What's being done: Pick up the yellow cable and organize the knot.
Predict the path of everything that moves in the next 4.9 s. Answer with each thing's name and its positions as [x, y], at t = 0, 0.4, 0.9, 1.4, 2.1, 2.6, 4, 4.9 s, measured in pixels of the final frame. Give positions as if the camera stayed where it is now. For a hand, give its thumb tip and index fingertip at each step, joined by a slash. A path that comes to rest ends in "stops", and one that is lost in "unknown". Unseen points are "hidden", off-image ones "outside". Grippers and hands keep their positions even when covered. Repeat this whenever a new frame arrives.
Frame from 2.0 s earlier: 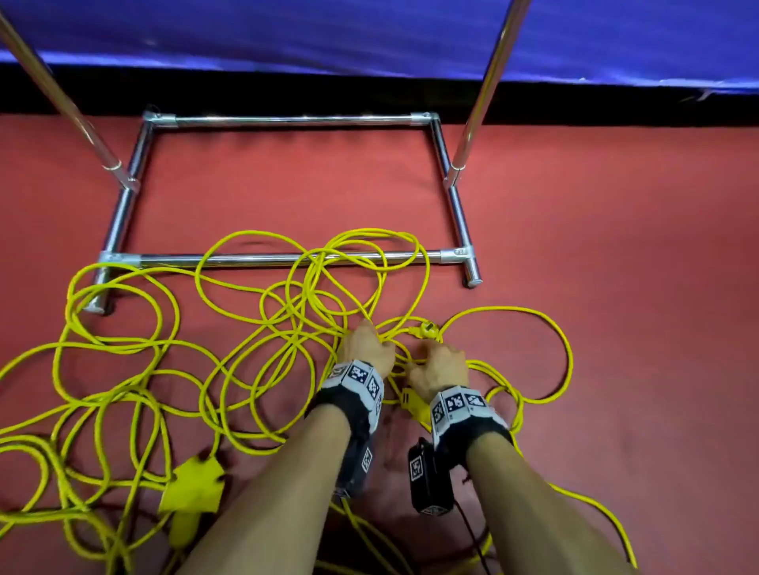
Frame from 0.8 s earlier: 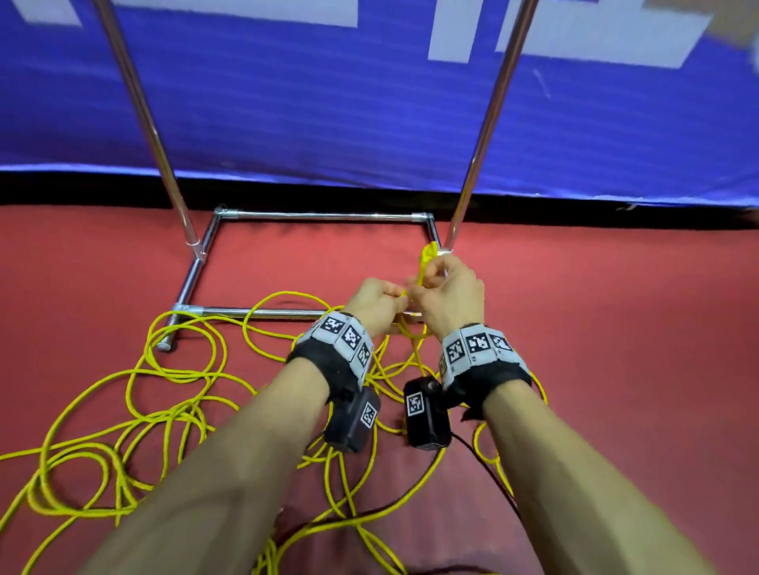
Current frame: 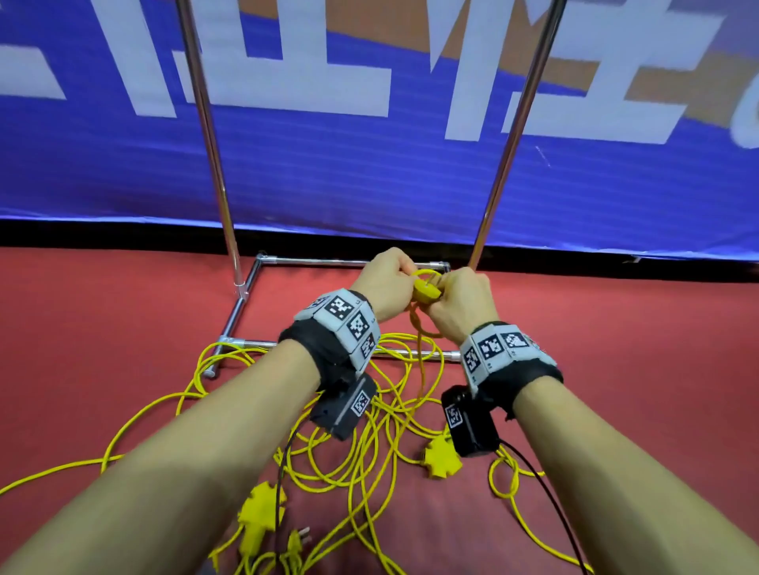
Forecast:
yellow extension cable: [406, 356] [409, 362] [405, 361] [408, 354] [398, 380] [380, 389] [443, 376] [400, 288]
left hand: [411, 285]/[418, 279] [430, 298]/[420, 300] [433, 295]/[407, 288] [395, 324]/[413, 299] [416, 322]/[418, 325] [347, 347]/[342, 351] [449, 389]/[439, 360] [397, 230]/[404, 259]
right hand: [423, 297]/[422, 310] [422, 311]/[410, 317] [424, 266]/[438, 289] [434, 308]/[426, 292] [430, 305]/[425, 309] [439, 376]/[429, 363] [472, 370]/[481, 376] [422, 246]/[405, 248]

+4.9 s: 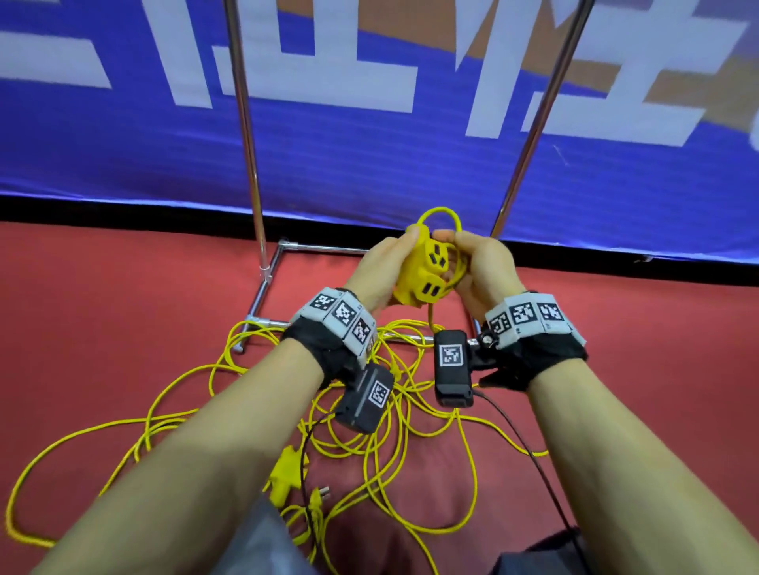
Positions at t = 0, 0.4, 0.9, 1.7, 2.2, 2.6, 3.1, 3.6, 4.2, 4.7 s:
yellow extension cable: [425, 275] [404, 330] [420, 344] [394, 351] [412, 344] [434, 336] [407, 309] [393, 319] [392, 328] [414, 330]
left hand: [425, 224]/[429, 250] [412, 314]/[404, 298] [449, 291]/[455, 296] [431, 295]/[431, 293] [401, 270]/[404, 283] [415, 281]/[430, 290] [415, 270]/[434, 289] [405, 287]/[422, 310] [384, 291]/[386, 297] [424, 275]/[417, 292]
right hand: [445, 239]/[431, 240] [449, 276]/[434, 273] [461, 274]/[453, 261] [440, 283]/[439, 294] [474, 284]/[473, 278] [474, 261]/[478, 254] [491, 287]/[471, 269] [423, 302]/[431, 289] [375, 316]/[389, 278] [407, 314]/[431, 257]

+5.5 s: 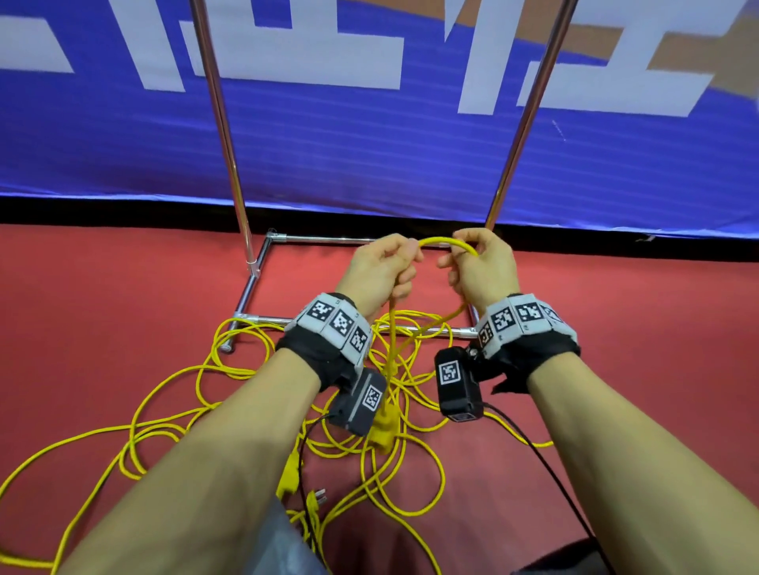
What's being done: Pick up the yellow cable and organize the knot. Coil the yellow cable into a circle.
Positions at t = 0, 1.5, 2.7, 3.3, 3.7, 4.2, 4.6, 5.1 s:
yellow extension cable: [394, 344] [391, 362] [384, 331] [372, 336] [367, 325] [397, 346] [386, 327] [374, 343]
left hand: [412, 247]/[416, 265] [348, 284]/[347, 296] [382, 266]/[387, 291] [345, 240]/[355, 257] [361, 251]/[371, 272] [397, 263]/[406, 290] [381, 261]/[388, 285] [379, 253]/[396, 269]
right hand: [458, 253]/[450, 243] [388, 328]/[398, 333] [407, 281]/[403, 288] [412, 299]/[422, 323] [399, 280]/[410, 305] [399, 259]/[404, 287] [422, 275]/[437, 293] [386, 287]/[396, 292]

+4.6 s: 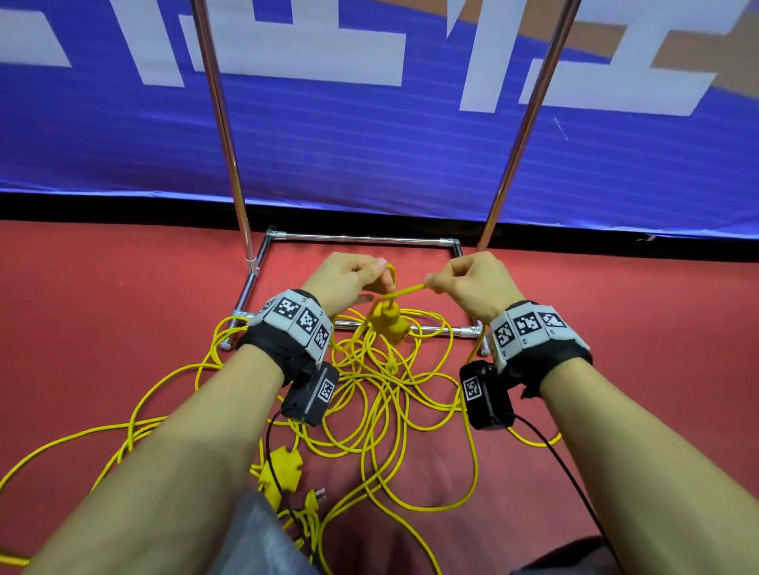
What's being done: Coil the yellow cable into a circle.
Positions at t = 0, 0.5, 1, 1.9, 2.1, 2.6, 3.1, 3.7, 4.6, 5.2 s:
yellow extension cable: [388, 326] [376, 342] [375, 333] [376, 342] [375, 350] [375, 335] [356, 317] [362, 332] [381, 326] [378, 314]
left hand: [383, 259]/[391, 284] [381, 252]/[398, 268] [345, 234]/[372, 250] [366, 240]/[383, 249] [371, 245]/[389, 259] [362, 233]/[381, 242] [311, 217]/[329, 224] [363, 242]/[364, 266] [370, 228]/[374, 248] [370, 234]/[376, 248]
right hand: [425, 274]/[440, 292] [388, 286]/[398, 291] [399, 304]/[398, 326] [388, 311]/[387, 332] [377, 294]/[375, 317] [381, 317]/[378, 340] [402, 322]/[425, 350] [436, 270]/[431, 282] [415, 294]/[418, 317] [419, 296]/[415, 317]

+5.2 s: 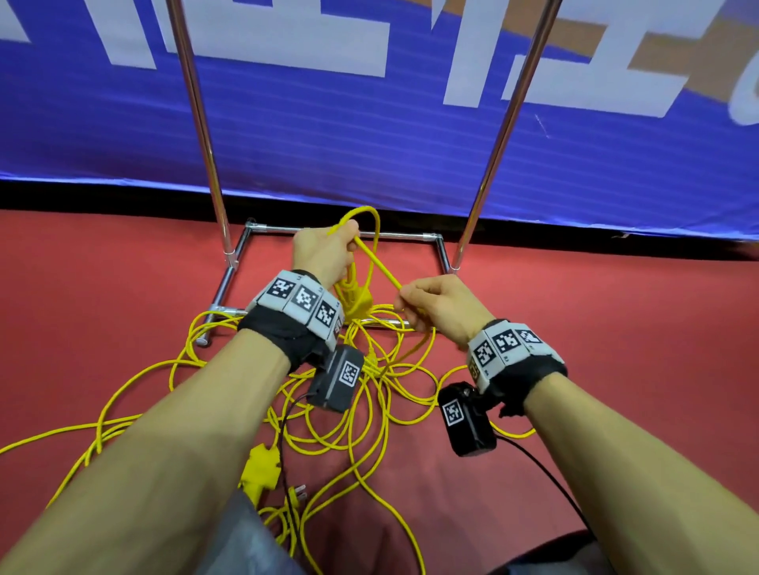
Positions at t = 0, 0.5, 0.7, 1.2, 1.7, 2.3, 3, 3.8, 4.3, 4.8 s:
yellow extension cable: [359, 308] [374, 332] [380, 313] [375, 335] [371, 324] [382, 316] [384, 328] [362, 327] [367, 323] [334, 309]
left hand: [351, 227]/[357, 241] [380, 251]/[376, 272] [360, 237]/[362, 251] [378, 247]/[379, 269] [360, 232]/[362, 249] [374, 237]/[374, 253] [385, 247]/[380, 266] [367, 238]/[372, 258] [367, 237]/[379, 254] [306, 207]/[317, 221]
right hand: [400, 290]/[397, 311] [396, 280]/[391, 300] [402, 290]/[399, 311] [397, 277]/[388, 293] [408, 298]/[409, 323] [398, 285]/[393, 304] [396, 274]/[390, 299] [376, 299]/[381, 313] [373, 294]/[377, 320] [398, 316]/[415, 345]

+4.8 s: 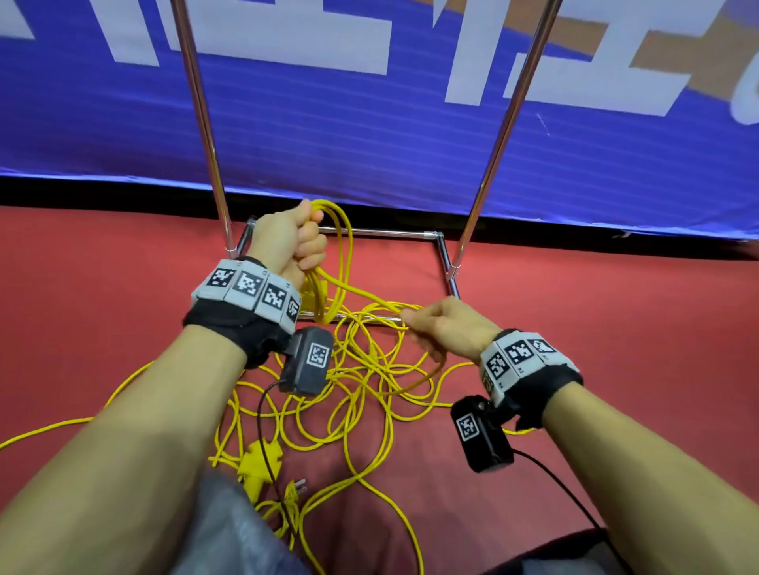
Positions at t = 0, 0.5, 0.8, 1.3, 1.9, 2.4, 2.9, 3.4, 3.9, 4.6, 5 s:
yellow extension cable: [334, 303] [369, 324] [376, 334] [366, 316] [370, 309] [384, 326] [373, 313] [372, 302] [366, 322] [365, 313] [372, 301]
left hand: [307, 202]/[318, 216] [385, 237]/[384, 266] [404, 254]/[392, 281] [379, 233]/[381, 258] [374, 230]/[378, 244] [390, 242]/[384, 258] [383, 230]/[383, 246] [363, 223]/[360, 231] [387, 244]/[382, 257] [372, 229]/[375, 246] [365, 234]/[369, 243]
right hand: [397, 311]/[414, 339] [414, 263]/[399, 267] [388, 270]/[385, 299] [401, 270]/[397, 294] [404, 286]/[399, 306] [393, 266]/[386, 291] [398, 278]/[391, 297] [396, 295]/[394, 322] [389, 257]/[383, 286] [384, 275]/[379, 305] [383, 287]/[379, 318]

